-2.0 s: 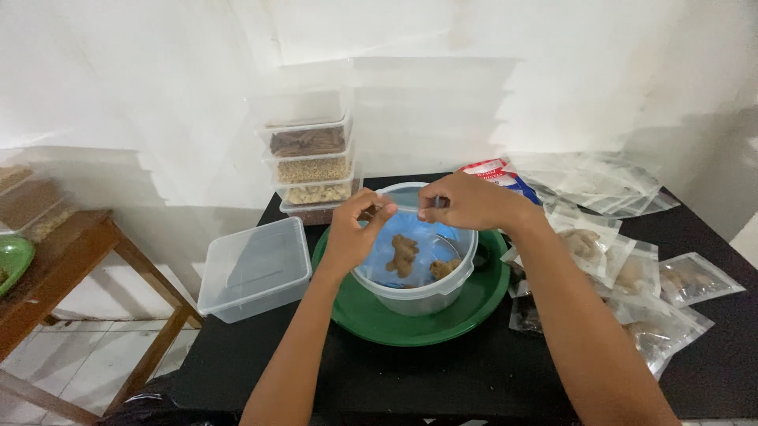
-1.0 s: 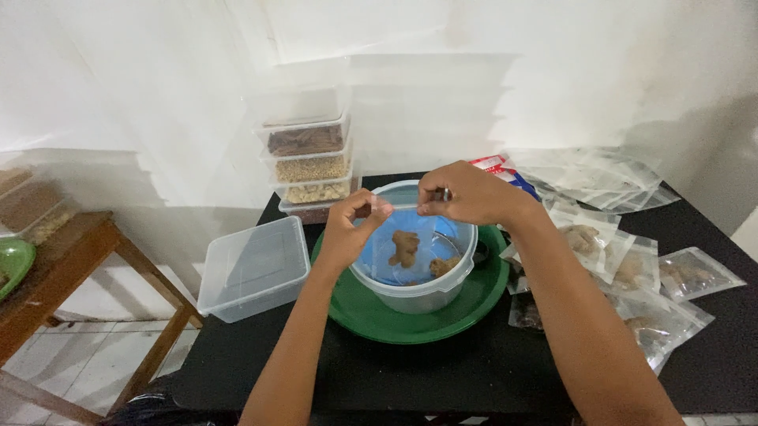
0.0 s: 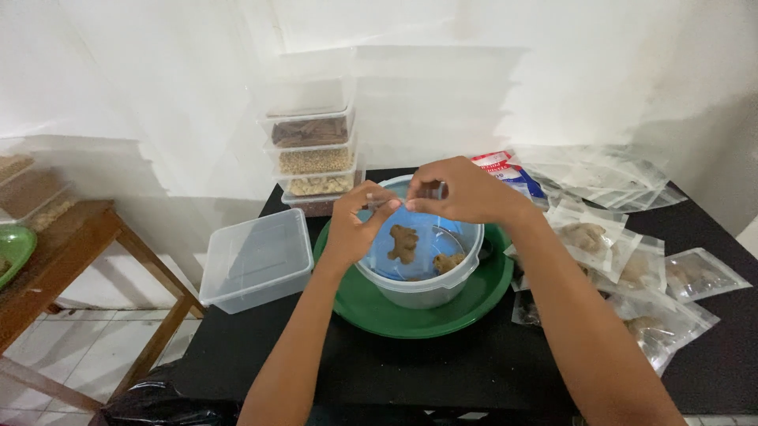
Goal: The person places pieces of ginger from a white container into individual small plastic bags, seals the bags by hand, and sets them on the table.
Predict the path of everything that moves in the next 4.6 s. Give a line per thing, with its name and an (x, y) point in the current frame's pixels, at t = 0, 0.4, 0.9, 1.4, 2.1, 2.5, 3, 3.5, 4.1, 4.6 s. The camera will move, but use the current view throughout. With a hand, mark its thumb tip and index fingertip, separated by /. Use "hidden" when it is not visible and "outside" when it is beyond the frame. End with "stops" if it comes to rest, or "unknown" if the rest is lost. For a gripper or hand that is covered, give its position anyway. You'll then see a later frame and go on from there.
small clear zip bag containing ginger: (403, 241) (401, 213) (406, 215) (554, 234) (592, 263) stops
small clear zip bag: hidden hidden hidden hidden hidden hidden (559, 164) (560, 154) (513, 163) (452, 156)
left hand: (396, 197)/(399, 199) (415, 220)/(406, 210) (407, 212)/(405, 211) (569, 251)/(558, 197) (545, 209)/(528, 200) (538, 190)/(533, 178) (537, 172)/(531, 150) (526, 146)/(527, 145) (480, 169)/(493, 145) (451, 189)/(438, 135)
right hand: (403, 206)/(413, 204) (414, 174)/(414, 175) (427, 206)/(420, 207) (593, 210)/(606, 202) (637, 211)/(641, 214) (620, 195)/(619, 195) (592, 168)/(590, 167) (594, 167)/(594, 149) (580, 170)/(565, 164) (492, 161)/(504, 184)

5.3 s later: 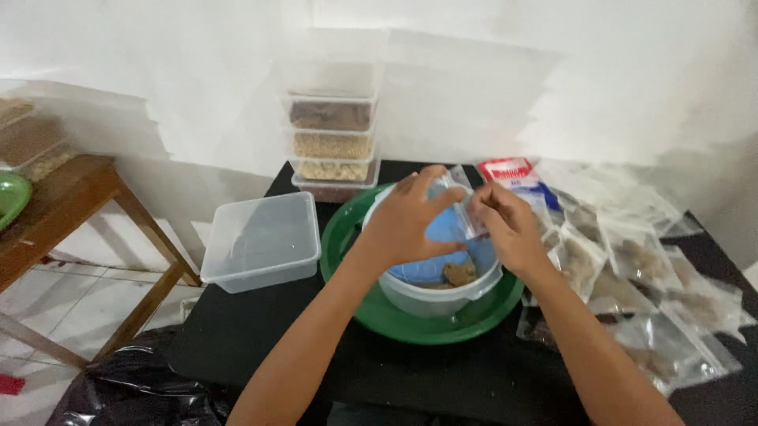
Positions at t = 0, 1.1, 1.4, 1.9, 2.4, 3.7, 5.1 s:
small clear zip bag: (448, 213) (435, 232) (436, 236) (433, 234) (428, 233) (418, 231) (415, 227)
piece of ginger: (436, 286) (436, 286) (436, 286) (436, 286) (436, 286) (436, 286) (464, 184)
left hand: (464, 249)/(469, 196) (453, 254)/(441, 221) (457, 257)/(440, 220) (461, 265)/(460, 203) (446, 260)/(459, 204) (440, 234)/(438, 195) (439, 240)/(424, 197)
right hand: (476, 206)/(474, 215) (468, 212)/(452, 222) (463, 222)/(450, 234) (456, 212)/(462, 250) (451, 233)/(457, 241) (468, 209)/(467, 206) (474, 174)/(472, 172)

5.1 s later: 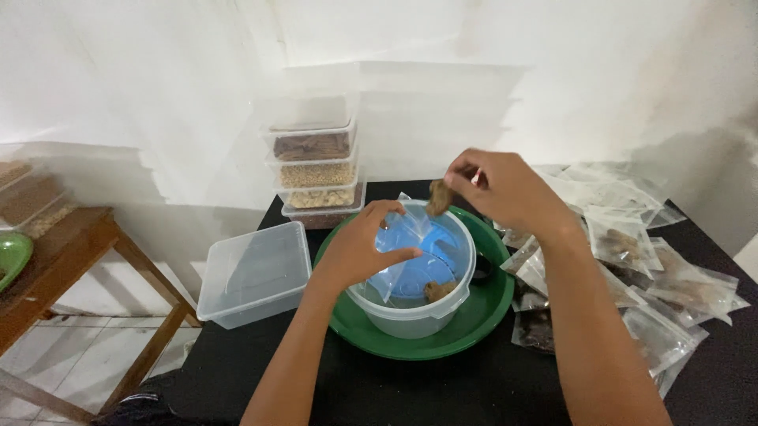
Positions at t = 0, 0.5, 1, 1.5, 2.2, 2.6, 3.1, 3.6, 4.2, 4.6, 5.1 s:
small clear zip bag: (398, 244) (395, 249) (396, 248) (397, 252) (411, 250) (408, 246) (409, 248) (406, 252) (405, 258) (403, 256) (407, 249)
piece of ginger: (439, 198) (409, 224) (396, 243) (393, 252) (419, 251) (415, 245) (414, 247) (411, 252) (409, 258) (405, 257) (409, 250)
left hand: (422, 253)/(405, 214) (421, 256)/(400, 216) (420, 256)/(401, 218) (421, 259)/(405, 223) (397, 224)/(383, 193) (390, 217)/(391, 217) (388, 220)/(386, 227) (390, 220)/(390, 230) (395, 225)/(397, 229) (395, 223)/(397, 227) (389, 218)/(389, 219)
right hand: (447, 187)/(446, 185) (418, 216)/(425, 214) (421, 215)/(423, 220) (407, 248)/(415, 244) (415, 225)/(416, 224) (409, 214)/(406, 213) (412, 214)/(410, 191) (413, 215)/(408, 216) (401, 227)/(402, 229) (409, 226)/(411, 229) (422, 215)/(423, 220)

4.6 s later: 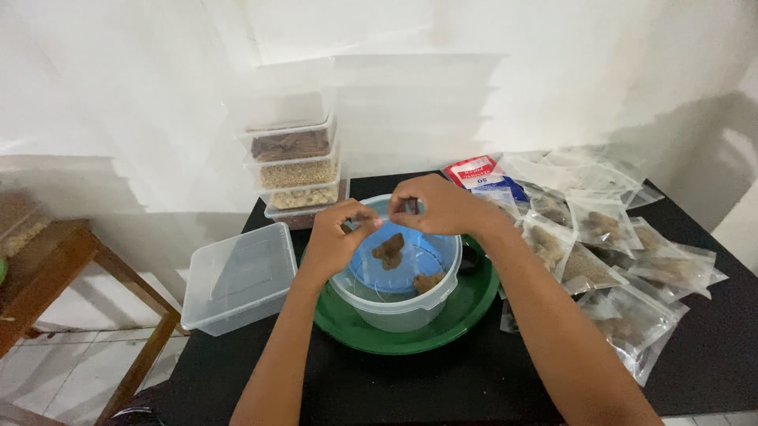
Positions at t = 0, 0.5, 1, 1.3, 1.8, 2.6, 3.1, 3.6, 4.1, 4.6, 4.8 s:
small clear zip bag: (388, 250) (392, 243) (388, 230) (388, 227) (418, 251) (562, 254) (550, 270) stops
piece of ginger: (388, 251) (392, 243) (386, 236) (385, 235) (432, 266) (578, 263) stops
left hand: (377, 217)/(380, 221) (371, 212)/(371, 214) (360, 198)/(368, 204) (357, 196)/(362, 201) (425, 243)/(412, 241) (581, 331)/(574, 298) (584, 369)/(586, 314) (518, 227)/(515, 207) (567, 196)/(564, 176) (588, 207)/(584, 179) (589, 207)/(585, 175)
right hand: (391, 220)/(393, 222) (404, 207)/(404, 212) (399, 202)/(397, 177) (379, 211)/(386, 216) (443, 278)/(448, 229) (588, 268)/(613, 262) (610, 281)/(611, 277) (616, 197)/(617, 195) (632, 191)/(640, 184) (628, 191)/(631, 190) (630, 189)/(640, 172)

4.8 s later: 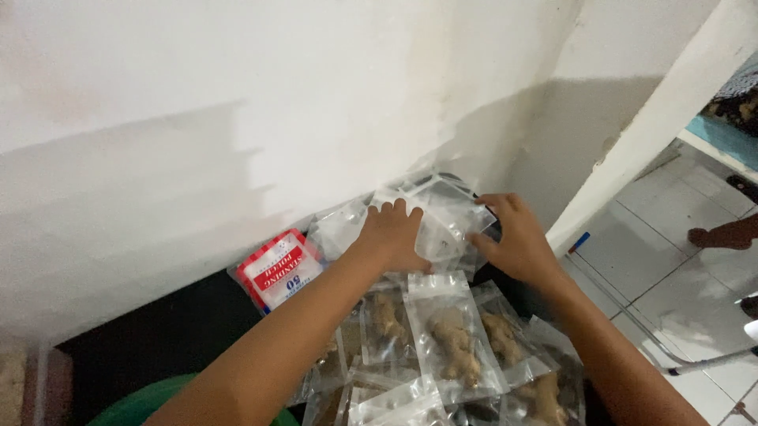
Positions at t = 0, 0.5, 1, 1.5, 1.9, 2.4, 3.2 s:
small clear zip bag: (434, 231) (394, 244) (277, 402) outside outside outside outside
left hand: (431, 270)/(417, 215) (365, 285)/(376, 217) outside/(253, 337) outside outside outside outside
right hand: (468, 238)/(474, 209) (454, 265)/(439, 242) (406, 370)/(376, 338) outside outside outside outside

